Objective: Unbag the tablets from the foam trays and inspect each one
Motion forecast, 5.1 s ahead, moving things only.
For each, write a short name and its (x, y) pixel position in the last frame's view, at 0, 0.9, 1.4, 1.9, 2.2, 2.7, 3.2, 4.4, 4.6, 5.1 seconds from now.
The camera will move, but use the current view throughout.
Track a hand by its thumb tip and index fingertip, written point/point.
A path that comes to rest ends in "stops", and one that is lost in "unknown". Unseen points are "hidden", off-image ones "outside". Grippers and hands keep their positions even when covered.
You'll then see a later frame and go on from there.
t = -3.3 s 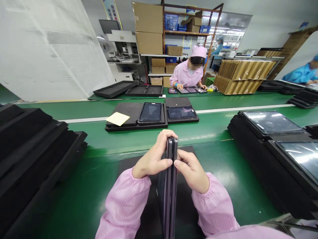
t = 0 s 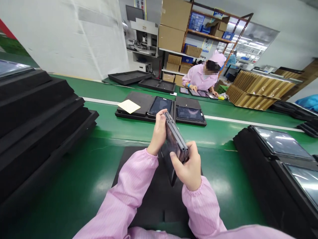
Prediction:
grey tablet: (178, 143) (177, 143) (176, 162) (179, 182) (169, 179) (178, 167) (180, 166) (182, 181) (183, 182) (188, 174)
grey tablet: (172, 149) (171, 146) (170, 162) (172, 182) (164, 179) (172, 167) (173, 166) (176, 181) (176, 182) (176, 170)
left hand: (162, 112)/(166, 111) (165, 113)/(165, 111) (171, 131)/(177, 125) (175, 135)/(175, 140) (165, 133)/(166, 140) (168, 125)/(182, 129) (170, 127)/(182, 127) (171, 135)/(192, 137) (170, 138)/(194, 140) (168, 124)/(171, 130)
right hand: (172, 151)/(182, 155) (167, 157)/(181, 159) (176, 190)/(185, 181) (181, 188)/(191, 194) (176, 187)/(182, 191) (183, 174)/(189, 179) (185, 174)/(189, 179) (171, 189)/(188, 187) (172, 190)/(188, 188) (182, 182)/(193, 182)

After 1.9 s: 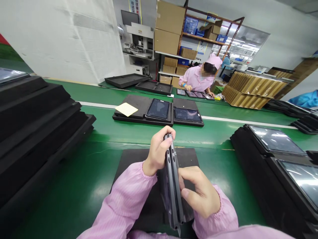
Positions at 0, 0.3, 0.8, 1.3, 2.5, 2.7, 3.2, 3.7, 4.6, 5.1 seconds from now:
grey tablet: (176, 183) (167, 180) (176, 167) (177, 167) (180, 181) (181, 182) (186, 175) (169, 160) (155, 161) (155, 170)
grey tablet: (170, 183) (162, 180) (170, 168) (171, 167) (173, 181) (174, 182) (174, 171) (162, 163) (151, 163) (150, 171)
left hand: (172, 137)/(172, 141) (162, 135)/(163, 142) (164, 127)/(178, 131) (166, 129)/(178, 129) (167, 137)/(188, 138) (167, 140)/(190, 141) (166, 126)/(169, 132) unknown
right hand: (179, 188)/(189, 193) (174, 188)/(180, 190) (181, 175)/(186, 179) (183, 174)/(187, 179) (169, 189)/(185, 187) (171, 191)/(186, 188) (180, 182)/(191, 182) (174, 194)/(182, 186) (158, 226)/(165, 199) (160, 238)/(165, 205)

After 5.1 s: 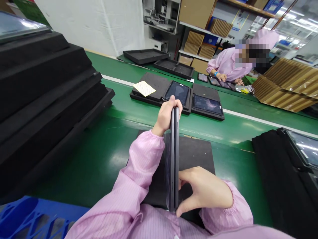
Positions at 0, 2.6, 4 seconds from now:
grey tablet: (176, 159) (170, 143) (162, 139)
grey tablet: (171, 159) (145, 128) hidden
clear plastic bag: hidden (105, 164) (103, 154)
left hand: (173, 89)/(180, 115) (155, 169)/(157, 159) (151, 165)/(154, 156)
right hand: (173, 222)/(179, 193) (113, 222)/(124, 216) unknown

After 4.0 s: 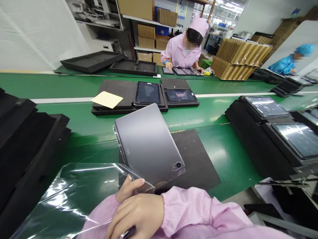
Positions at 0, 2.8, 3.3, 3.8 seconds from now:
grey tablet: (149, 146) (204, 144) stops
clear plastic bag: (79, 199) (204, 144) stops
clear plastic bag: hidden (120, 201) (101, 186) (160, 150)
left hand: (146, 178)/(147, 166) (155, 181)/(149, 177) unknown

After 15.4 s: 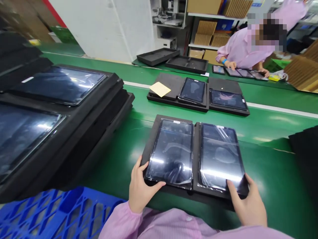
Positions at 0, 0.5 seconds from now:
left hand: (161, 178)/(147, 164) (159, 178)/(154, 157)
right hand: (229, 178)/(242, 169) (186, 166)/(185, 147)

